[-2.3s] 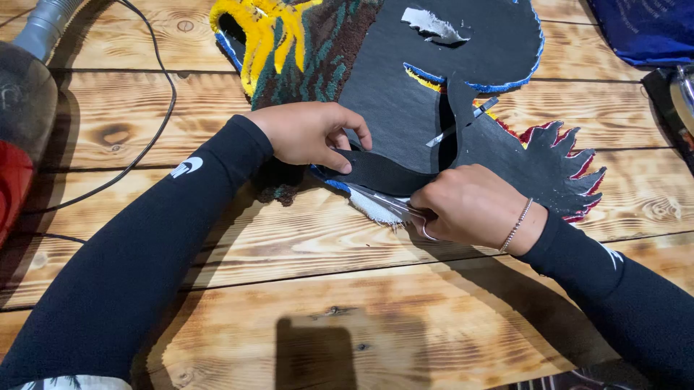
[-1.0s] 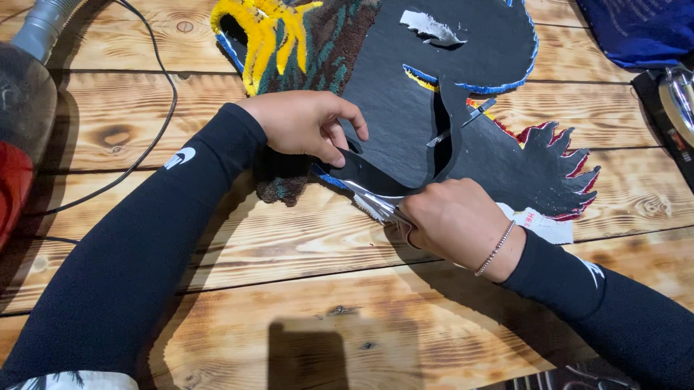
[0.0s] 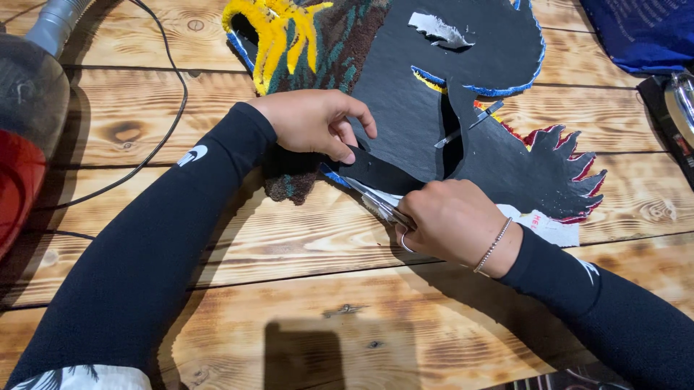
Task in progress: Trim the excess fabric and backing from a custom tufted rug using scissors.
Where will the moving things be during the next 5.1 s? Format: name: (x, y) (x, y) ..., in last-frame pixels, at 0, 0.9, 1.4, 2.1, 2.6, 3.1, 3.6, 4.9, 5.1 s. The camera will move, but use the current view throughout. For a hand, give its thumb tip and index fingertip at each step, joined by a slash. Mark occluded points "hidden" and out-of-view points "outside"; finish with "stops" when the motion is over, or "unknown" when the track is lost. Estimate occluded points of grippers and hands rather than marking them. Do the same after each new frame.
silver scissors: (386, 208) (387, 212) (493, 193) (575, 150) (586, 146) (591, 142) (569, 140) (513, 167) (501, 177)
bird-shaped tufted rug: (401, 116) (401, 116) (401, 116) (401, 116) (401, 116) (401, 116) (423, 126) (387, 109) (377, 107)
black backing fabric strip: (412, 185) (437, 180) (443, 122) (521, 161) outside (491, 47) stops
left hand: (351, 163)/(371, 138) (363, 149)/(376, 130) (351, 46)/(346, 42) (439, 171)/(447, 157) (449, 16)/outside (420, 98)/(410, 52) (347, 170)/(339, 130) (317, 158)/(338, 142) (304, 165)/(328, 139)
right hand: (402, 231)/(410, 224) (412, 238)/(414, 233) (499, 235)/(498, 242) (556, 176)/(546, 177) (563, 172)/(555, 169) (569, 168)/(562, 166) (555, 163)/(549, 160) (521, 185)/(503, 193) (508, 192)/(491, 203)

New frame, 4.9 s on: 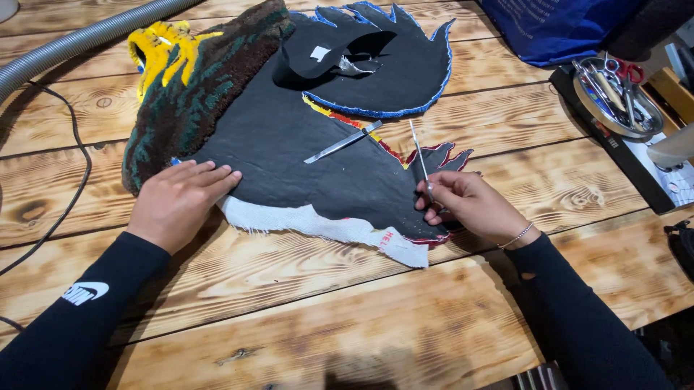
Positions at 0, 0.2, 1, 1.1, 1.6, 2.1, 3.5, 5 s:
silver scissors: (423, 169) (408, 181) (412, 207) (409, 219) (425, 258) (423, 279) (418, 286) (391, 318)
bird-shaped tufted rug: (284, 132) (274, 132) (264, 139) (264, 138) (283, 138) (280, 138) (271, 142) (265, 143)
left hand: (217, 194)/(237, 173) (206, 202)/(226, 173) (344, 267)/(355, 249) (342, 263)/(351, 249) (340, 276)/(347, 262) (347, 270)/(341, 262) (351, 250)/(340, 250) (349, 255)/(345, 254)
right hand: (431, 187)/(420, 196) (415, 197)/(404, 209) (430, 238)/(429, 238) (428, 252)/(428, 248) (453, 270)/(463, 277) (451, 289)/(457, 312) (440, 285)/(442, 320) (397, 337)/(395, 366)

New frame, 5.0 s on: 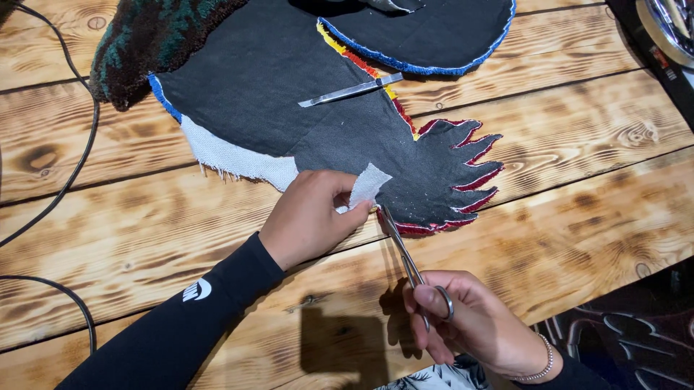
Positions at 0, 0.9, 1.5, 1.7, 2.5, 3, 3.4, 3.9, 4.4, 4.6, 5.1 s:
left hand: (373, 203)/(367, 201) (370, 204)/(366, 203) (367, 208)/(373, 203) (364, 235)/(374, 219) (358, 225)/(373, 210) stops
right hand: (418, 287)/(413, 314) (405, 299)/(408, 327) (408, 295)/(411, 327) (408, 295)/(410, 326) (408, 291)/(409, 323) (406, 289)/(404, 320) (410, 289)/(405, 316) (407, 285)/(403, 315) (400, 292)/(399, 315) (400, 293)/(401, 317) (412, 289)/(407, 320)

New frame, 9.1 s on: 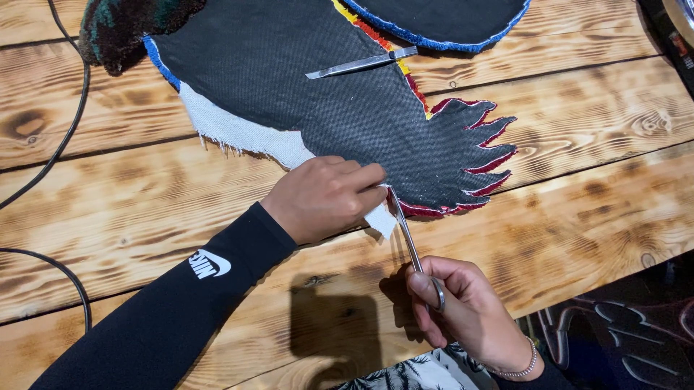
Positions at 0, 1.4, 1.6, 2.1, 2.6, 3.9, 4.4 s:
silver scissors: (414, 253) (438, 249) (433, 251) (427, 251) (422, 251) (436, 242) (428, 246)
right hand: (413, 273)/(414, 302) (463, 266)/(443, 288) (450, 264)/(438, 292) (438, 263)/(434, 292) (427, 266)/(433, 296) (456, 258)/(431, 279) (438, 261)/(434, 291)

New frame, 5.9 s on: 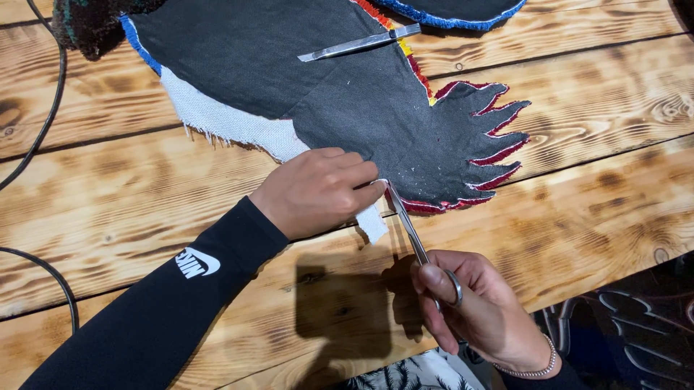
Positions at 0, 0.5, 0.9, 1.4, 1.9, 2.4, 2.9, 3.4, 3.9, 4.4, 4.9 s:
silver scissors: (420, 249) (412, 251) (413, 252) (415, 251) (434, 248) (446, 245) (452, 238) (452, 232) (456, 232) (450, 233) (460, 226)
left hand: (365, 197)/(379, 185) (364, 197)/(378, 184) (365, 196)/(379, 183) (364, 197)/(376, 185) (364, 198)/(378, 183) (365, 196)/(379, 184) (366, 195)/(380, 182) (367, 194)/(379, 183) (367, 195)/(377, 183) (362, 194)/(363, 191) (360, 195)/(357, 196)
right hand: (427, 266)/(423, 296) (417, 274)/(423, 301) (412, 278)/(419, 300) (413, 276)/(418, 297) (438, 268)/(448, 297) (449, 269)/(461, 284) (464, 257)/(470, 276) (460, 251)/(478, 274) (468, 251)/(469, 269) (467, 251)/(470, 274) (468, 245)/(500, 268)

